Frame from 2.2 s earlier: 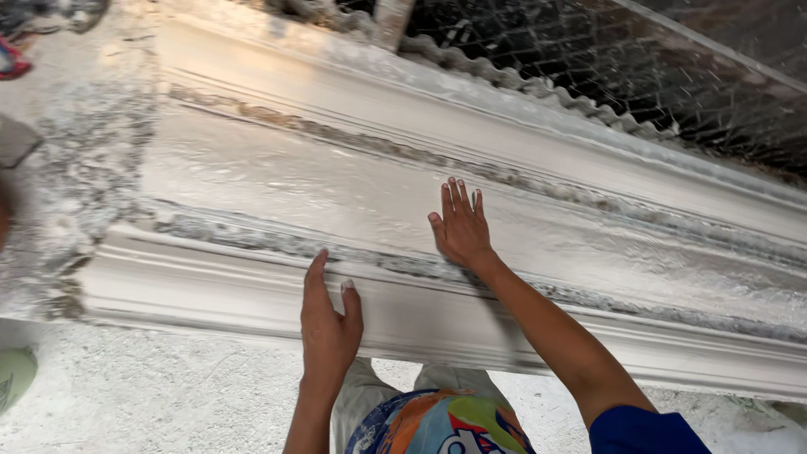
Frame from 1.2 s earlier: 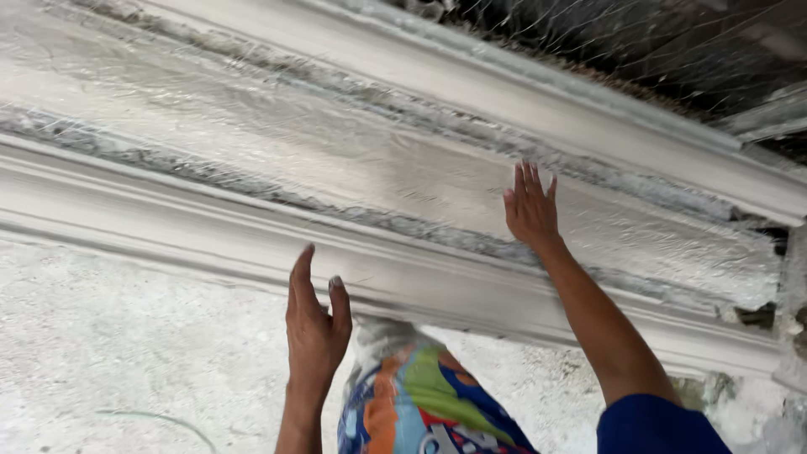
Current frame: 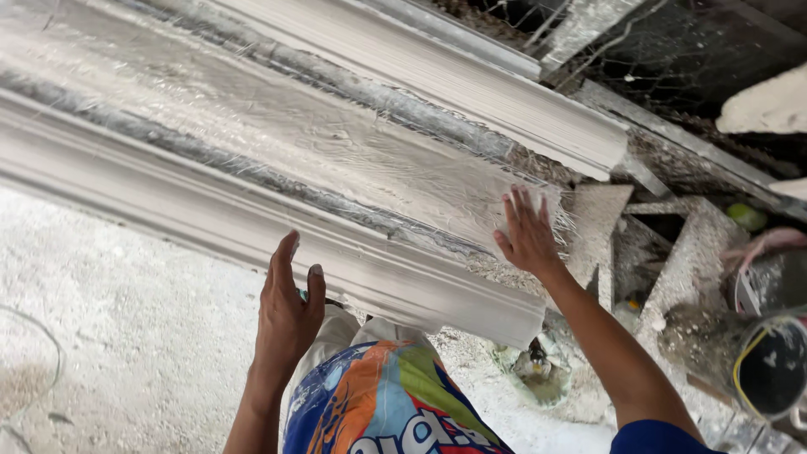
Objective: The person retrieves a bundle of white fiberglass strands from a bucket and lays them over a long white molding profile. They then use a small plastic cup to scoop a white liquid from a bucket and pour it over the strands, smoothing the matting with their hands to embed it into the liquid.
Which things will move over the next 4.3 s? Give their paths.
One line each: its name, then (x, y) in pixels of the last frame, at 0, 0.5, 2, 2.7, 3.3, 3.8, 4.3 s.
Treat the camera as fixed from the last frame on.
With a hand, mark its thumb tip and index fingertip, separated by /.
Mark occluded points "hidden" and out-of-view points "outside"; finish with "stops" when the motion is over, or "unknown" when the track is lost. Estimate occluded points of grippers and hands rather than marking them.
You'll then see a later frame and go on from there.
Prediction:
left hand: (318, 268)/(293, 233) (239, 285)/(198, 255) outside outside outside outside outside
right hand: (493, 228)/(505, 192) (347, 184)/(345, 136) outside outside outside outside outside

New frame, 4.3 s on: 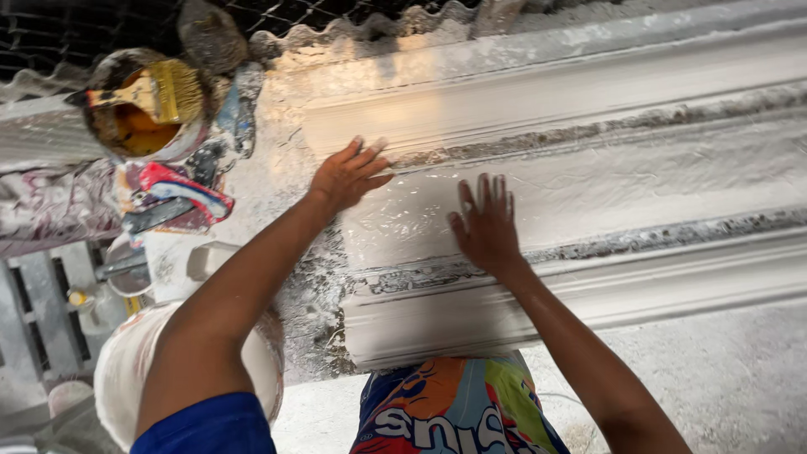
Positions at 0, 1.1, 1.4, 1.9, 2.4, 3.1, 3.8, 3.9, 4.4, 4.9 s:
small wad of plaster-soaked fiberglass: hidden (736, 101) outside outside outside outside (775, 126) (762, 125) (718, 100) outside
left hand: (373, 183)/(399, 175) (719, 133)/(726, 123) outside outside outside outside (791, 150)/(765, 144) (787, 152)/(762, 145) (722, 130)/(708, 130) outside
right hand: (451, 213)/(466, 179) (763, 197)/(780, 171) outside outside outside outside outside/(797, 112) (796, 137)/(778, 110) outside outside

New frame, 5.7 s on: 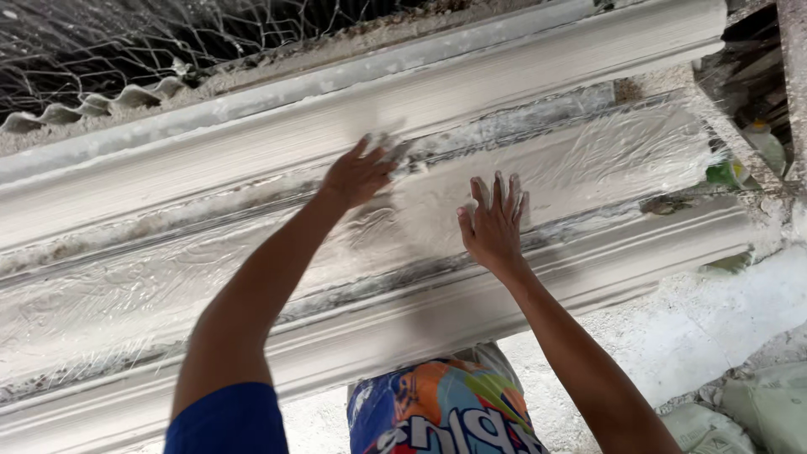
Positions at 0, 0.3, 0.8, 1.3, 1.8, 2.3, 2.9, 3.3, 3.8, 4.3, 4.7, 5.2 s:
small wad of plaster-soaked fiberglass: (398, 153) (479, 138) (588, 104) (687, 85) (633, 118) (649, 111) (662, 126) (625, 134) (673, 153) (658, 158) (651, 161) (633, 199)
left hand: (387, 186)/(394, 175) (475, 168)/(479, 159) (583, 129)/(580, 123) (673, 99)/(702, 86) (635, 127)/(626, 114) (690, 124)/(660, 102) (669, 112)/(669, 110) (643, 129)/(633, 131) (684, 171)/(670, 152) (663, 154)/(662, 151) (657, 171)/(651, 151) (657, 205)/(646, 198)
right hand: (461, 209)/(477, 180) (514, 208)/(529, 185) (643, 163)/(659, 143) (721, 99)/(715, 79) (695, 70)/(691, 69) (661, 94)/(640, 99) (674, 118)/(660, 118) (649, 131)/(629, 115) (664, 143)/(644, 150) (668, 163)/(658, 140) (651, 160)/(638, 151) (650, 164)/(640, 156)

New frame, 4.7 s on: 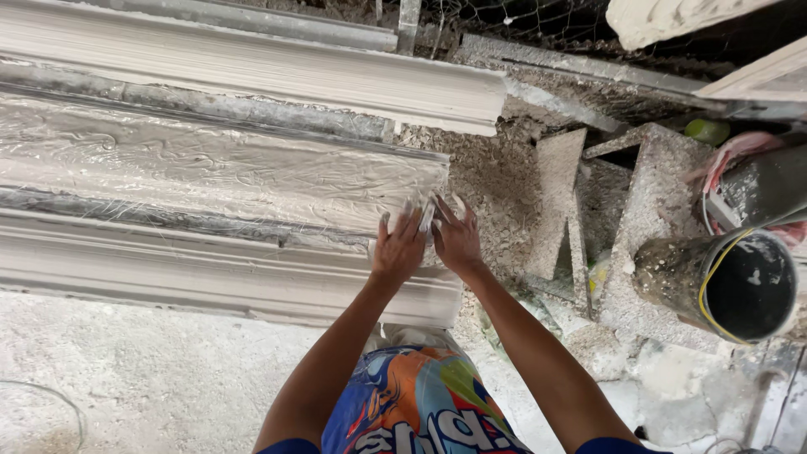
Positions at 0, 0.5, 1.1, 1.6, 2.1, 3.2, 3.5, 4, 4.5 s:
small wad of plaster-soaked fiberglass: (422, 217) (409, 248) (391, 242) (330, 230) (216, 209) (132, 193) (123, 194) (124, 199) (99, 193)
left hand: (424, 228)/(427, 208) (424, 262)/(423, 253) (404, 260)/(399, 255) (352, 249)/(335, 233) (240, 224)/(229, 211) (155, 210)/(159, 202) (148, 218)/(149, 206) (144, 220)/(147, 208) (112, 211)/(116, 195)
right hand: (431, 218)/(428, 206) (436, 224)/(432, 213) (431, 242)/(433, 213) (338, 218)/(318, 199) (219, 200)/(198, 174) (173, 179)/(175, 154) (163, 174)/(160, 160) (163, 184)/(155, 169) (128, 183)/(125, 167)

